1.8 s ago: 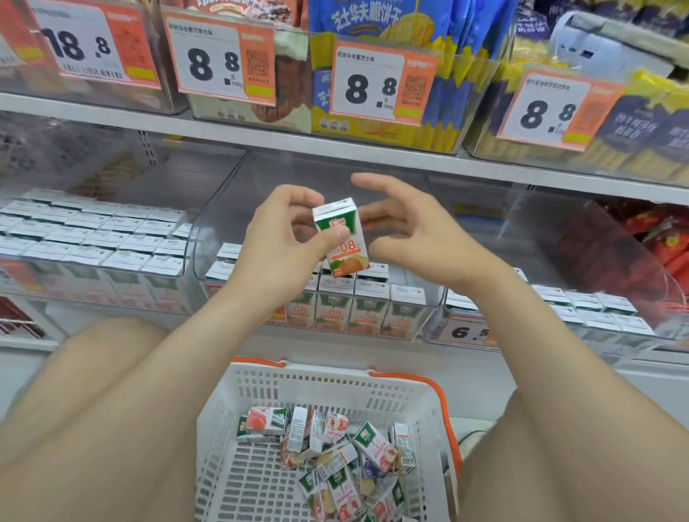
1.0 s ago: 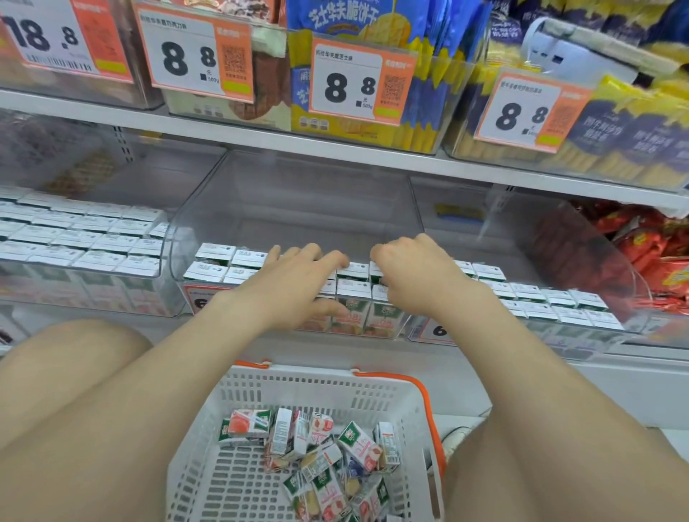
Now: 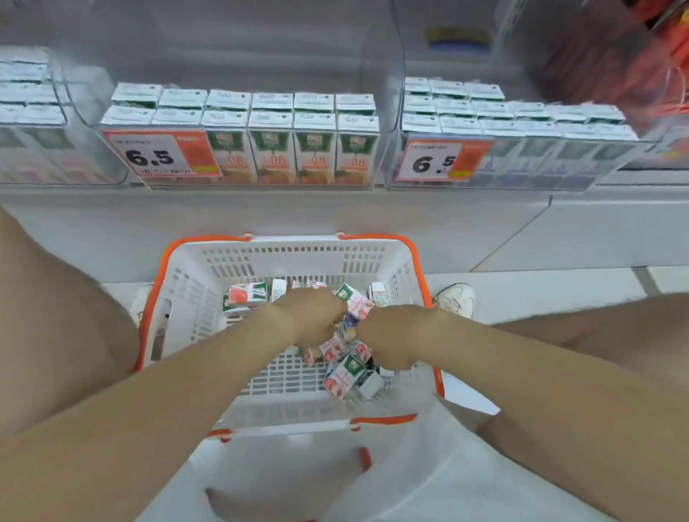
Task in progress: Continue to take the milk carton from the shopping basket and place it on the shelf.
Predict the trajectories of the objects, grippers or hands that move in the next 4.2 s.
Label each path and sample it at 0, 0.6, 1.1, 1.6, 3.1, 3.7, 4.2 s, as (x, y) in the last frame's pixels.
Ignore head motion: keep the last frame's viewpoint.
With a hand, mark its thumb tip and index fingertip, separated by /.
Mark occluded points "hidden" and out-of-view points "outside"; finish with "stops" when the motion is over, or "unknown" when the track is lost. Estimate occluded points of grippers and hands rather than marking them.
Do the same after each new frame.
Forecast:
peach juice carton: (344, 376) (349, 371) (339, 371) (332, 318) (438, 68) (300, 38) outside
blueberry juice carton: hidden hidden (367, 350) (370, 301) hidden (519, 86) (519, 86)
left hand: (326, 322)/(328, 322) (338, 381)/(332, 360) (335, 390)/(323, 377) (319, 331)/(314, 320) (427, 79)/(416, 59) (282, 40)/(306, 10) outside
right hand: (385, 340)/(390, 347) (396, 357)/(387, 353) (397, 358)/(384, 355) (393, 307)/(363, 281) (538, 88)/(511, 68) (308, 10)/outside outside

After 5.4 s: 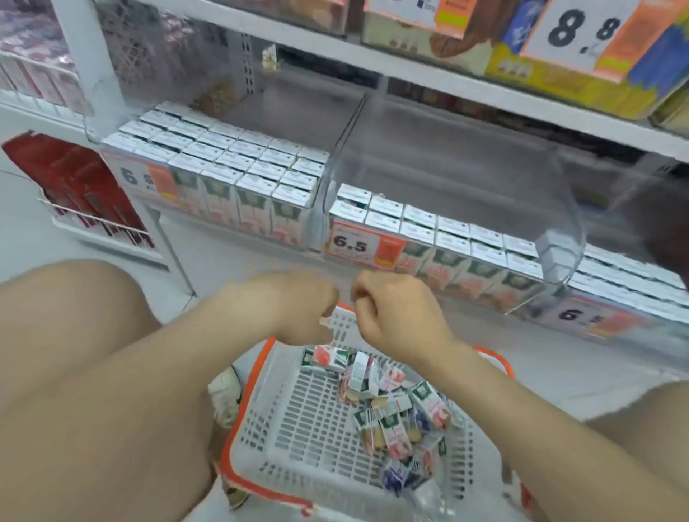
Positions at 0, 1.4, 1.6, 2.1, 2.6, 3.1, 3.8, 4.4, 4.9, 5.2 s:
orange juice carton: (368, 429) (368, 453) (370, 456) (356, 413) (360, 336) (418, 243) (400, 153) (367, 185) (363, 183) (361, 182)
peach juice carton: (395, 435) (386, 444) (387, 445) (396, 412) (394, 323) (473, 234) (458, 181) (425, 173) (335, 142) (227, 89)
left hand: (332, 330)/(323, 311) (362, 432)/(367, 432) (368, 449)/(361, 442) (361, 415)/(350, 407) (384, 319)/(381, 310) (442, 210)/(427, 220) (408, 140)/(418, 117) (342, 179)/(351, 187) (318, 162)/(333, 133) (219, 153)/(195, 129)
right hand: (365, 297)/(361, 300) (398, 458)/(406, 420) (395, 462)/(410, 437) (404, 431)/(405, 403) (394, 331)/(412, 315) (482, 239)/(481, 200) (460, 183)/(478, 148) (429, 173)/(441, 133) (346, 143)/(349, 105) (231, 100)/(230, 64)

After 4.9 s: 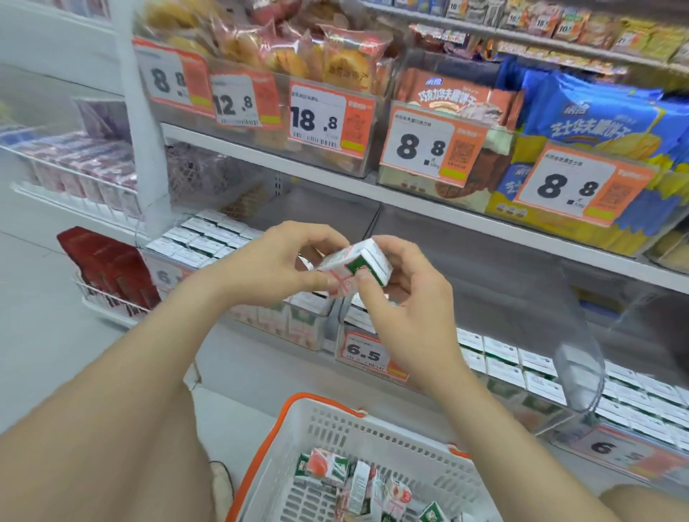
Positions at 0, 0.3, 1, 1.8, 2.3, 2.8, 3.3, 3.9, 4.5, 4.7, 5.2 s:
peach juice carton: (355, 268) (268, 218) (229, 206) stops
peach juice carton: (327, 466) (327, 466) (327, 466) (327, 466) (327, 466) (327, 466) (327, 485) (369, 489) (476, 409) (556, 392) outside
blueberry juice carton: outside outside outside outside outside outside outside (432, 514) (592, 473) outside outside
left hand: (339, 284)/(354, 261) (249, 262)/(230, 239) (253, 269)/(232, 248) (330, 453)/(324, 440) (325, 510)/(323, 486) (309, 499)/(311, 452) (320, 496)/(311, 473) (372, 508)/(382, 494) (508, 428)/(503, 389) (589, 411)/(576, 373) outside
right hand: (366, 273)/(370, 243) (267, 225)/(270, 198) (234, 213)/(230, 217) (370, 416)/(353, 420) (416, 519)/(399, 519) outside outside (421, 518)/(433, 467) (544, 407)/(549, 406) (652, 372)/(648, 390) outside

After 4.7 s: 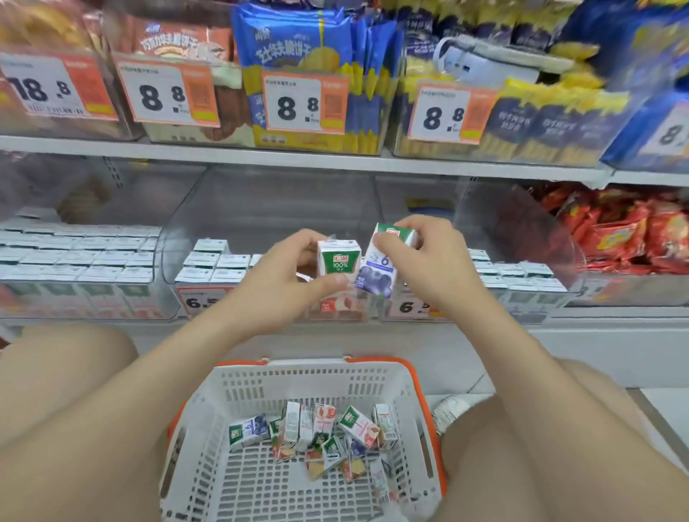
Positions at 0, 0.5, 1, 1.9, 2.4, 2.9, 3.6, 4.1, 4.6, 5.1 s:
peach juice carton: (338, 276) (445, 284) (425, 276) (130, 230) (41, 192) (54, 215) stops
blueberry juice carton: (384, 260) (511, 240) (507, 246) (499, 256) stops
blueberry juice carton: (249, 430) (249, 430) (249, 430) (249, 430) (249, 430) (249, 430) (249, 430) (249, 430) (258, 445) (262, 462)
peach juice carton: (292, 422) (292, 422) (292, 422) (292, 422) (292, 422) (292, 422) (292, 422) (292, 422) (288, 433) (284, 446)
left hand: (346, 279)/(338, 255) (456, 295)/(441, 260) (430, 280)/(417, 251) (95, 233)/(109, 231) (72, 257)/(45, 245) (73, 259)/(45, 252) (192, 400)/(195, 394) (222, 448)/(235, 432) (241, 460)/(238, 434) (255, 465)/(243, 450)
right hand: (383, 235)/(388, 250) (518, 247)/(514, 224) (478, 230)/(464, 228) (141, 232)/(143, 212) (59, 202)/(60, 190) (64, 219)/(62, 212) (223, 371)/(220, 390) (303, 436)/(293, 420) (271, 451)/(285, 407) (280, 446)/(274, 418)

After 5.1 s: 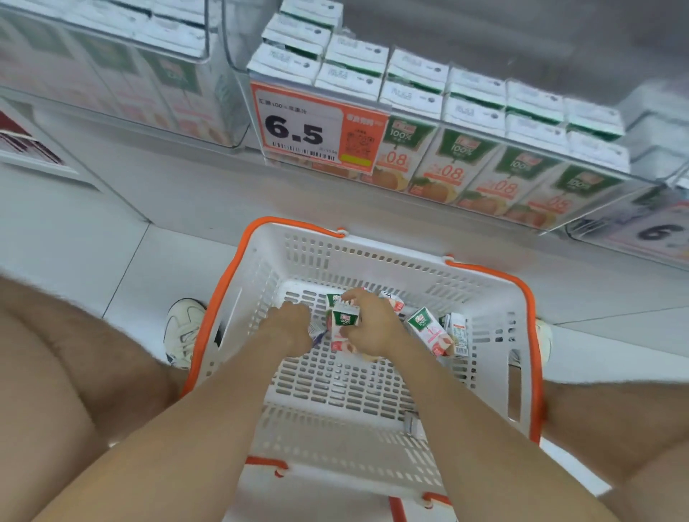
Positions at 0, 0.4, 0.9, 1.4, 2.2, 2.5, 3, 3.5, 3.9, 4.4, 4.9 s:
blueberry juice carton: (315, 328) (307, 307) (205, 189) outside outside outside (688, 31) outside outside outside outside
peach juice carton: (344, 326) (366, 324) (286, 257) outside outside outside outside hidden hidden hidden hidden
left hand: (314, 338)/(301, 317) (313, 308)/(303, 281) (211, 146)/(226, 142) outside outside outside outside outside outside outside (472, 339)/(467, 343)
right hand: (346, 331)/(342, 300) (358, 309)/(373, 313) (296, 212)/(270, 194) outside outside outside outside outside outside outside (548, 358)/(556, 373)

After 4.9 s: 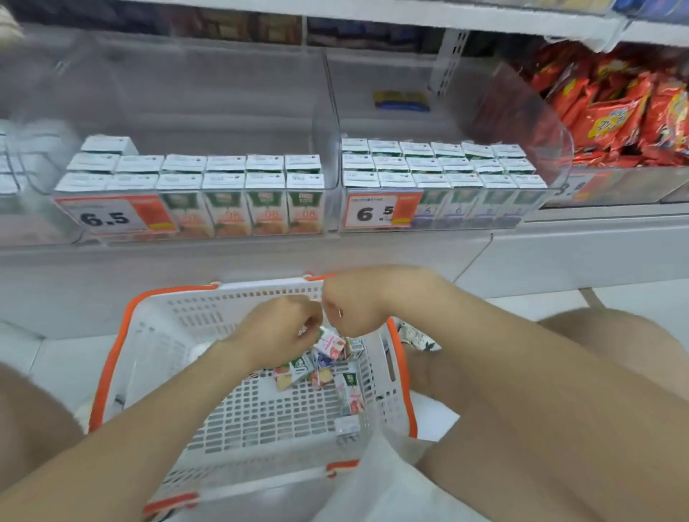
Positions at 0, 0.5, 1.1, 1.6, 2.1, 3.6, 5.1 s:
orange juice carton: (294, 370) (293, 371) (291, 371) (278, 365) (275, 300) (295, 122) (174, 102)
blueberry juice carton: (347, 427) (347, 427) (336, 413) (313, 348) (298, 241) (384, 84) (318, 101)
left hand: (314, 324)/(315, 329) (280, 383)/(307, 363) (285, 393)/(301, 367) (283, 372)/(295, 338) (283, 303)/(292, 236) (301, 108)/(290, 72) (90, 100)/(120, 78)
right hand: (350, 314)/(356, 322) (349, 391)/(348, 398) (348, 412)/(327, 409) (317, 327)/(316, 323) (333, 205)/(345, 253) (387, 81)/(396, 61) (170, 80)/(170, 58)

